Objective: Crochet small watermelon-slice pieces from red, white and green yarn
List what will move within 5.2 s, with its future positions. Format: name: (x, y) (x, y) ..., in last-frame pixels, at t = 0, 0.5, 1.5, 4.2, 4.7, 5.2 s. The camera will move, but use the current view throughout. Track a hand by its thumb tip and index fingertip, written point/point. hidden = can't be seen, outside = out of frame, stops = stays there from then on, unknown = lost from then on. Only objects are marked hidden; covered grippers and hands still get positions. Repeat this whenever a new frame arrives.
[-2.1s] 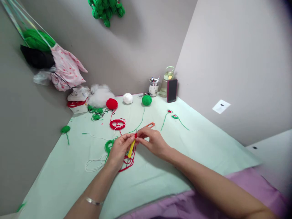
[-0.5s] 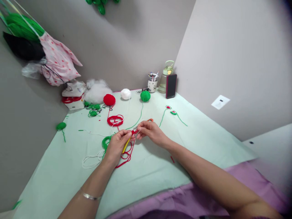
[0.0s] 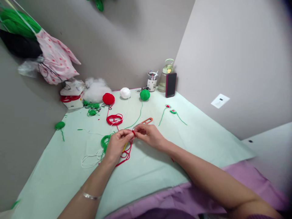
orange thread snips: (146, 122) (146, 122) (146, 122) (145, 115) (137, 128) (144, 120)
left hand: (133, 131)/(133, 128) (133, 131)/(133, 128) (136, 132)/(133, 135) unknown
right hand: (135, 134)/(135, 135) (134, 135)/(136, 136) (136, 135)/(137, 137) (143, 119)/(140, 117) (135, 131)/(134, 131) (142, 121)/(138, 114)

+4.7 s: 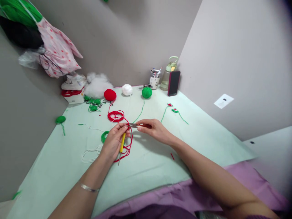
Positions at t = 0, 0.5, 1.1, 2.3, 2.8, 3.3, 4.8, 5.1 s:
yellow-handled crochet hook: hidden hidden (145, 138) (191, 122) (176, 144) (171, 149) (159, 140) (163, 143)
small red crochet piece: hidden hidden (131, 126) (180, 130) (154, 153) (146, 147) (139, 145) (139, 146)
orange thread snips: (139, 125) (146, 117) (146, 124) stops
loose red yarn strand: hidden hidden (125, 151) (125, 139) (102, 159) (96, 147) (77, 158) (78, 158)
right hand: (137, 128)/(135, 128) (145, 119)/(141, 111) (137, 134)/(128, 133) (178, 124)/(180, 123) (152, 147)/(155, 145) (148, 141)/(146, 144) (148, 140)/(142, 137) (146, 142)/(142, 142)

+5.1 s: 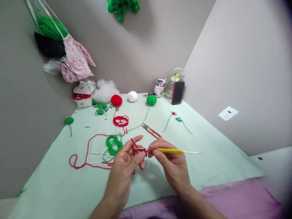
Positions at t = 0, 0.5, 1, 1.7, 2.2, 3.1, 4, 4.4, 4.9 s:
yellow-handled crochet hook: (170, 151) (170, 149) (172, 156) (185, 140) (177, 140) (162, 136) (192, 120) (191, 121) (190, 124)
small red crochet piece: (145, 152) (145, 154) (145, 156) (184, 163) (176, 170) (156, 153) (189, 125) (191, 128) (191, 132)
loose red yarn strand: (88, 159) (87, 159) (87, 160) (107, 149) (122, 161) (118, 158) (126, 154) (119, 147) (88, 155)
bunch of red yarn scraps: (108, 164) (108, 164) (108, 164) (108, 164) (108, 164) (108, 164) (108, 164) (124, 159) (143, 153)
left hand: (146, 148)/(141, 136) (147, 150)/(137, 132) (149, 154)/(134, 130) (92, 132)/(91, 139) (122, 134)/(119, 139) (121, 128)/(119, 129) (107, 144)/(106, 147) (96, 144)/(95, 150) (128, 150)/(126, 151)
right hand: (153, 149)/(149, 148) (154, 149)/(149, 149) (153, 153)/(147, 154) (184, 152)/(182, 154) (173, 157)/(168, 155) (153, 147)/(152, 147) (187, 117)/(188, 119) (188, 121)/(189, 121) (187, 123)/(188, 124)

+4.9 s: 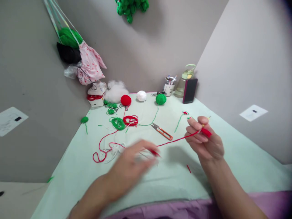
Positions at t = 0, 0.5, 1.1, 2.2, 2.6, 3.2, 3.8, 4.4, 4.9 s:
yellow-handled crochet hook: (204, 125) (201, 123) (198, 123) (189, 126) (162, 140) (165, 144) (170, 145) (189, 150) (192, 203)
small red crochet piece: (206, 133) (200, 134) (195, 135) (188, 140) (156, 159) (163, 162) (169, 166) (167, 160) (160, 157)
loose white yarn strand: (115, 151) (115, 151) (115, 151) (125, 147) (142, 142) (149, 156) (162, 152) (156, 146) (162, 146)
bunch of red yarn scraps: (154, 153) (194, 194) stops
left hand: (139, 148)/(137, 150) (114, 132)/(113, 128) (119, 130)/(118, 126) (137, 126)/(135, 124) (145, 122)/(141, 122) (142, 131)/(143, 127) (155, 149)/(162, 157) (159, 147)/(158, 141) (163, 155)/(160, 139)
right hand: (201, 123)/(202, 124) (198, 125)/(196, 127) (192, 125)/(192, 126) (185, 130)/(181, 132) (152, 149)/(147, 143) (158, 152)/(154, 157) (164, 154)/(160, 158) (169, 154)/(167, 151) (167, 166)/(162, 160)

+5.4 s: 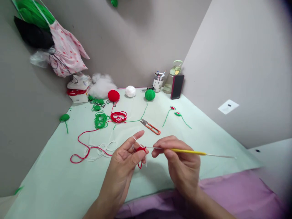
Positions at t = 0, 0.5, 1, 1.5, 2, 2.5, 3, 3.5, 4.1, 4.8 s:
yellow-handled crochet hook: (187, 151) (184, 148) (182, 157) (181, 158) (175, 163) (177, 152) (175, 153) (175, 152) (179, 144) (166, 144)
small red crochet piece: (141, 150) (139, 150) (140, 149) (140, 149) (141, 150) (141, 149) (146, 152) (142, 151) (141, 150) (148, 149)
left hand: (148, 148)/(143, 132) (145, 146)/(140, 132) (143, 143)/(140, 145) (143, 145)/(141, 146) (147, 147)/(143, 140) (146, 146)/(143, 133) (146, 148)/(141, 133) (143, 145)/(142, 133) (143, 146)/(140, 134) (144, 143)/(143, 132)
right hand: (165, 150)/(160, 147) (164, 149)/(159, 149) (165, 154)/(155, 158) (164, 154)/(154, 157) (158, 157)/(148, 153) (158, 150)/(149, 150) (157, 151)/(147, 153) (156, 150)/(148, 146) (161, 145)/(153, 147) (149, 146)/(150, 144)

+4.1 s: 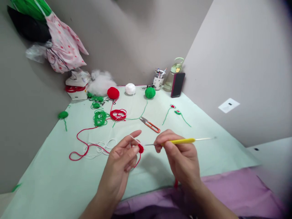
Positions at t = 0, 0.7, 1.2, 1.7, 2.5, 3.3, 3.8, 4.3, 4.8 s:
yellow-handled crochet hook: (180, 142) (167, 142) (165, 139) (168, 140) (165, 141) (168, 145) (168, 146) (167, 144) (171, 142)
small red crochet piece: (141, 148) (148, 147) (150, 146) (150, 144) (147, 145) (145, 146) (140, 148) (141, 150) (144, 151)
loose white yarn strand: (135, 139) (138, 139) (141, 140) (137, 137) (134, 137) (133, 138) (132, 137) (129, 139) (128, 140)
left hand: (143, 144)/(140, 132) (144, 141)/(143, 130) (148, 146)/(147, 132) (145, 141)/(142, 130) (144, 146)/(138, 134) (146, 145)/(138, 133) (142, 145)/(137, 134) (141, 145)/(136, 131) (143, 147)/(131, 125)
right hand: (162, 143)/(153, 145) (149, 144)/(150, 142) (150, 142)/(151, 140) (152, 140)/(152, 139) (149, 141)/(151, 138) (149, 143)/(146, 143) (149, 142)/(145, 142) (150, 144)/(147, 144) (154, 142)/(150, 144)

